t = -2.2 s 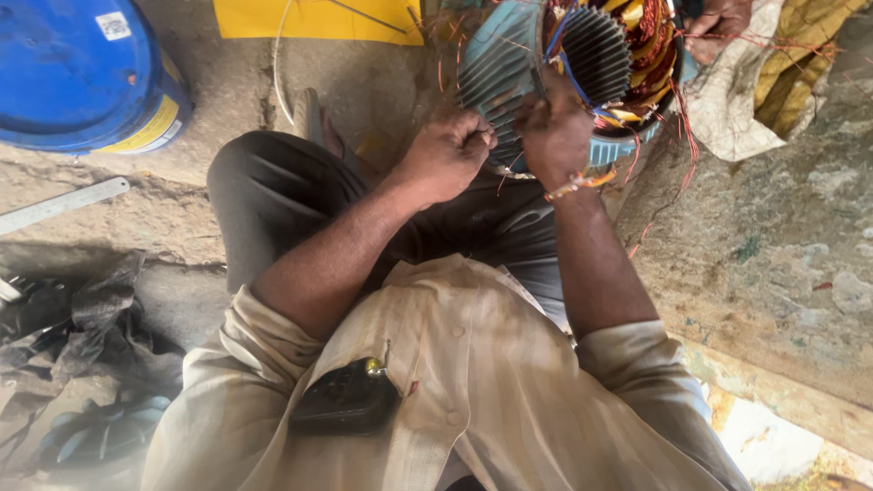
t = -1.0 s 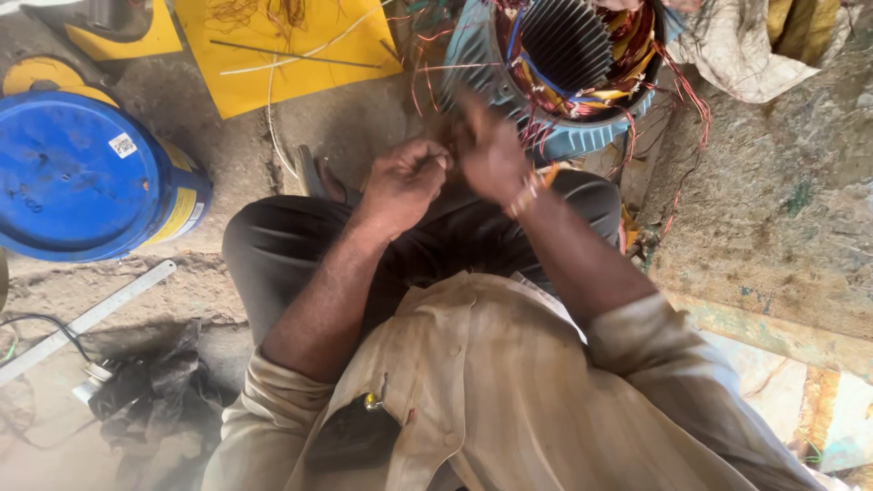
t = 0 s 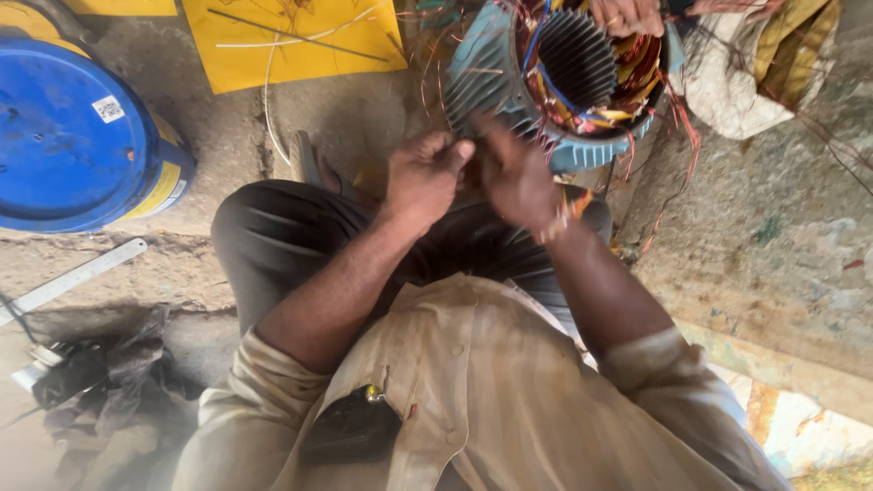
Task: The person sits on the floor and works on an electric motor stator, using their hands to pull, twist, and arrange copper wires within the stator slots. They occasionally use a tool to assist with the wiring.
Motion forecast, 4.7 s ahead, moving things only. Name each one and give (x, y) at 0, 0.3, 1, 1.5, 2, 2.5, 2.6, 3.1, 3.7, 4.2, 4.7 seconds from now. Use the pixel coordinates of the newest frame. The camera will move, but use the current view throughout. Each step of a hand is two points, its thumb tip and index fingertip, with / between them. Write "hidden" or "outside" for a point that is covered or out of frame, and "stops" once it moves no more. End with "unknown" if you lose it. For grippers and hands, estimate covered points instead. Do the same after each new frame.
small scraping knife: (477, 134) (477, 121) (457, 130) (473, 132) (540, 100) (523, 88) (508, 92) (464, 150) (472, 124) (471, 124) (515, 100)
copper lead wire strands: (472, 142) (470, 135) (454, 133) (467, 143) (489, 140) (487, 140) (480, 139) (467, 147) stops
left hand: (469, 140)/(465, 156) (464, 140)/(463, 152) (447, 128)/(452, 145) (456, 143)/(442, 137) (453, 174)/(464, 158) (476, 177)/(475, 174) (473, 174)/(475, 174) (460, 156)/(460, 152) (461, 152)/(457, 155) (448, 148)/(433, 137) (449, 157)/(432, 151)
right hand: (489, 133)/(476, 102) (489, 126)/(490, 88) (488, 133)/(485, 106) (499, 136)/(493, 92) (521, 131)/(522, 98) (527, 118)/(536, 78) (516, 121)/(522, 80) (481, 158)/(458, 126) (477, 133)/(482, 85) (491, 139)/(493, 88) (504, 118)/(514, 87)

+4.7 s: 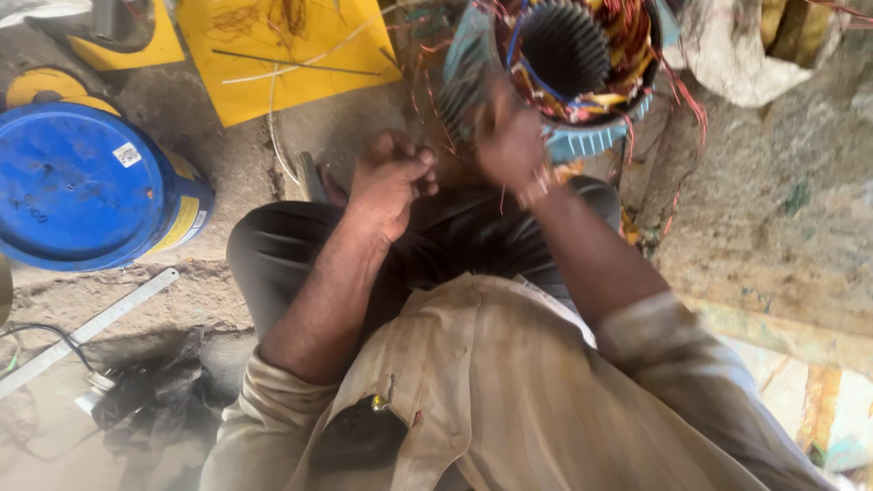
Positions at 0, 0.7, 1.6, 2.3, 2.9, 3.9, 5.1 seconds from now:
small scraping knife: (488, 95) hidden (442, 118) (463, 129) (494, 90) hidden hidden
copper lead wire strands: (447, 147) hidden (441, 117) (447, 137) (470, 137) hidden hidden
left hand: (428, 159)/(411, 155) (440, 176)/(435, 163) (452, 129)/(457, 139) (439, 146)/(444, 149) (459, 175)/(473, 162) (482, 117)/(497, 116) (440, 181)/(434, 169)
right hand: (480, 114)/(485, 83) (475, 123)/(472, 107) (454, 124)/(438, 84) (486, 136)/(478, 91) (497, 121)/(487, 78) (323, 187)/(304, 151) (448, 148)/(442, 115)

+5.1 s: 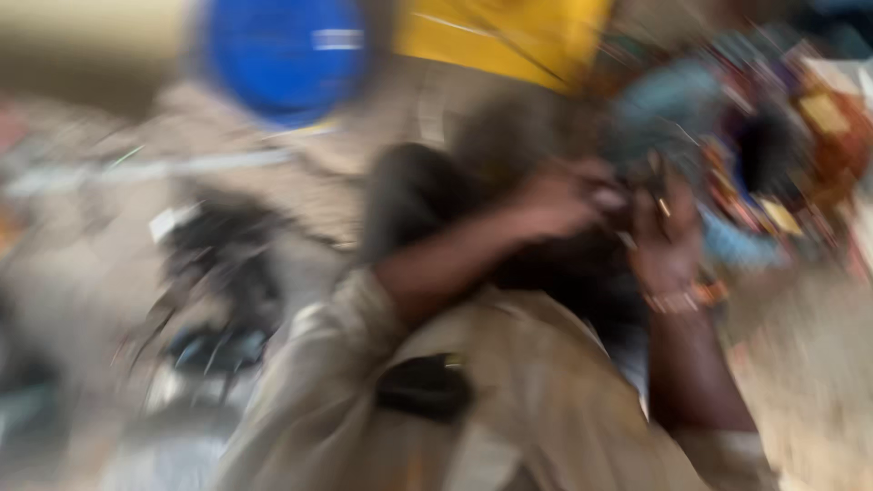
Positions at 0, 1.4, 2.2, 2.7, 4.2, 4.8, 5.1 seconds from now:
small scraping knife: hidden (646, 190) (714, 197) (631, 197) (623, 188) (696, 179) (691, 175)
copper lead wire strands: hidden (632, 184) (670, 202) (633, 185) (641, 175) (639, 181) (630, 177)
left hand: (612, 213)/(614, 199) (624, 173)/(620, 187) (623, 212)/(638, 214) (599, 187)/(602, 176) (606, 184)/(610, 172) (615, 176)/(617, 168) (595, 180)/(596, 167)
right hand: (647, 191)/(668, 160) (664, 204)/(697, 174) (688, 213)/(745, 182) (653, 210)/(689, 177) (646, 208)/(669, 181) (669, 198)/(718, 167) (647, 198)/(687, 171)

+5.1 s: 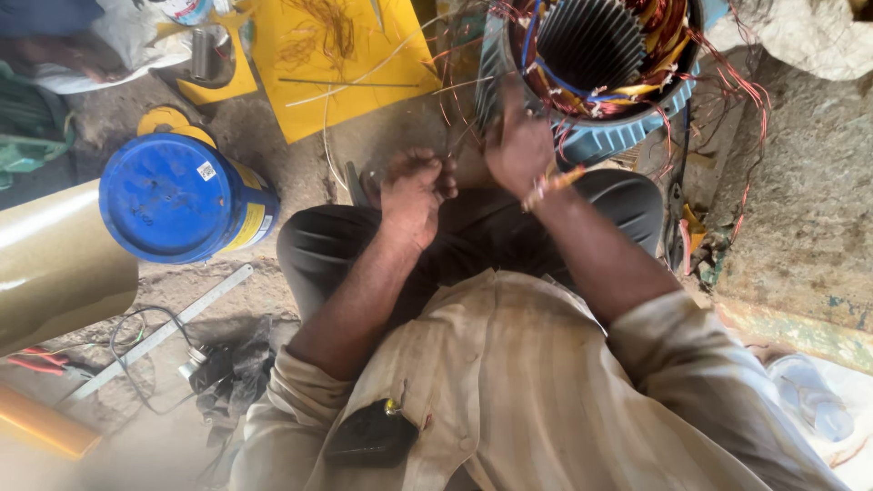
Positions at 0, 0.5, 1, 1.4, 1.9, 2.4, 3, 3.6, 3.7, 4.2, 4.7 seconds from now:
small scraping knife: (496, 106) (519, 109) (441, 168) (469, 154) (501, 144) (489, 117) (517, 121) (469, 157) (500, 118) (464, 141) (517, 107)
copper lead wire strands: (461, 142) (486, 137) (466, 141) (461, 143) (487, 138) (471, 145) (479, 149) (469, 138) stops
left hand: (435, 166)/(430, 155) (459, 186)/(476, 170) (438, 166)/(429, 149) (441, 168)/(433, 159) (467, 159)/(458, 137) (458, 168)/(465, 167) (466, 186)/(468, 169) (459, 138)/(460, 155) (449, 141)/(457, 157) (434, 147)/(446, 157) (439, 154)/(438, 144)
right hand: (483, 149)/(489, 106) (510, 133)/(523, 78) (478, 162)/(467, 110) (490, 160)/(489, 134) (499, 141)/(497, 143) (497, 139)/(493, 99) (506, 141)/(504, 100) (487, 151)/(481, 108) (493, 137)/(493, 98) (484, 149)/(477, 119) (498, 139)/(504, 92)

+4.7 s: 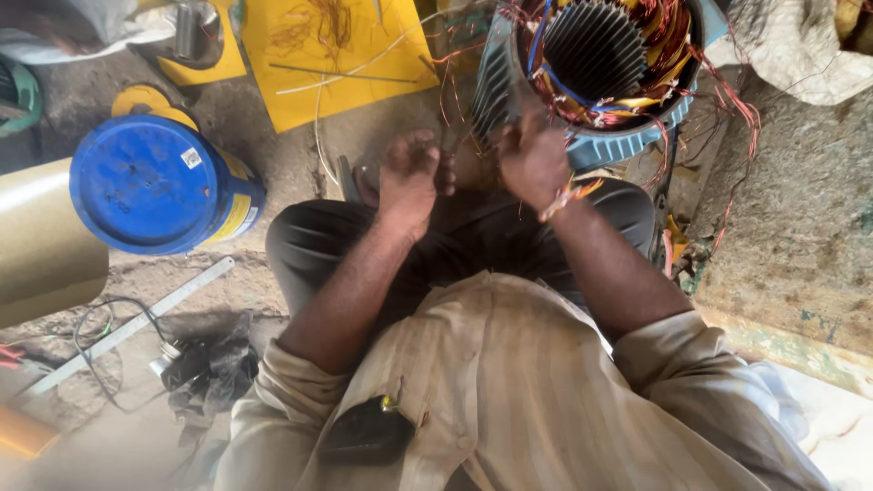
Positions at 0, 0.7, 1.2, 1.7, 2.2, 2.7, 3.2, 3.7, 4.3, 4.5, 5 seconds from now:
small scraping knife: (513, 109) (464, 152) (518, 96) (529, 95) (521, 99) (487, 117) (480, 154) (521, 103) (525, 99) (521, 91) (482, 113)
copper lead wire strands: (461, 139) (457, 149) (476, 136) (489, 138) (482, 141) (464, 152) (466, 156) (490, 149) (489, 152) (491, 141) (472, 149)
left hand: (435, 154)/(434, 144) (446, 167)/(451, 156) (456, 141)/(456, 146) (471, 177)/(472, 144) (460, 162)/(461, 150) (442, 160)/(435, 158) (450, 173)/(451, 161) (475, 181)/(475, 168) (471, 178)/(477, 163) (466, 179)/(475, 156) (464, 169)/(461, 164)
right hand: (493, 140)/(501, 94) (490, 152)/(482, 112) (513, 126)/(523, 71) (516, 125)/(511, 78) (517, 119)/(519, 74) (484, 148)/(497, 92) (491, 155)/(485, 111) (520, 123)/(517, 77) (515, 121)/(511, 74) (522, 119)/(519, 66) (488, 136)/(484, 82)

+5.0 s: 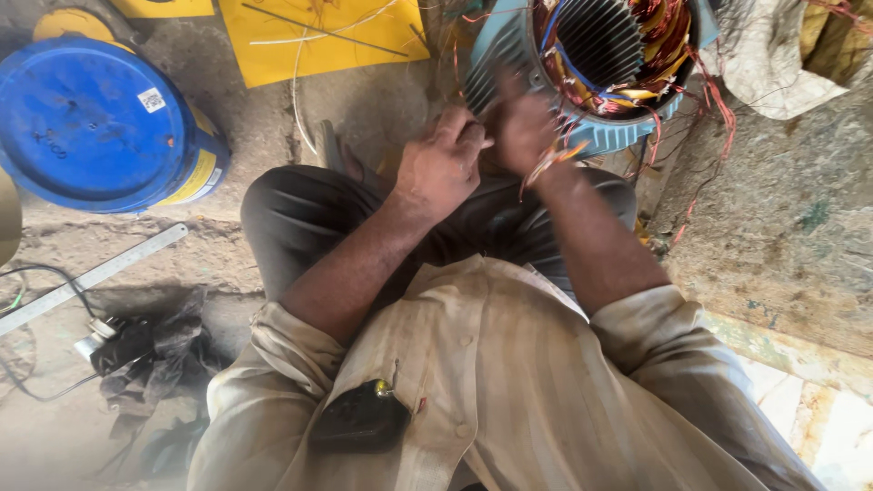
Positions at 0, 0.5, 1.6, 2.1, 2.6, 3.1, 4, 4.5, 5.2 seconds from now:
small scraping knife: (496, 93) (495, 125) (471, 139) (550, 92) (527, 78) (497, 89) (505, 88) (556, 86) (514, 94)
copper lead wire strands: (488, 128) (484, 124) (473, 128) (485, 119) (485, 108) (480, 116) (485, 129) (495, 114) (487, 123)
left hand: (477, 149)/(475, 143) (467, 121)/(466, 134) (454, 134)/(460, 143) (464, 163)/(474, 163) (467, 126)/(464, 130) (475, 144)/(465, 138) (441, 126)/(450, 127) (448, 159)/(468, 153) (456, 142)/(459, 145)
right hand: (500, 117)/(503, 60) (499, 139)/(505, 90) (520, 142)/(521, 92) (579, 141)/(573, 94) (535, 95)/(545, 84) (493, 94)/(487, 86) (496, 101)/(492, 99) (541, 88)/(546, 80) (499, 110)/(494, 98)

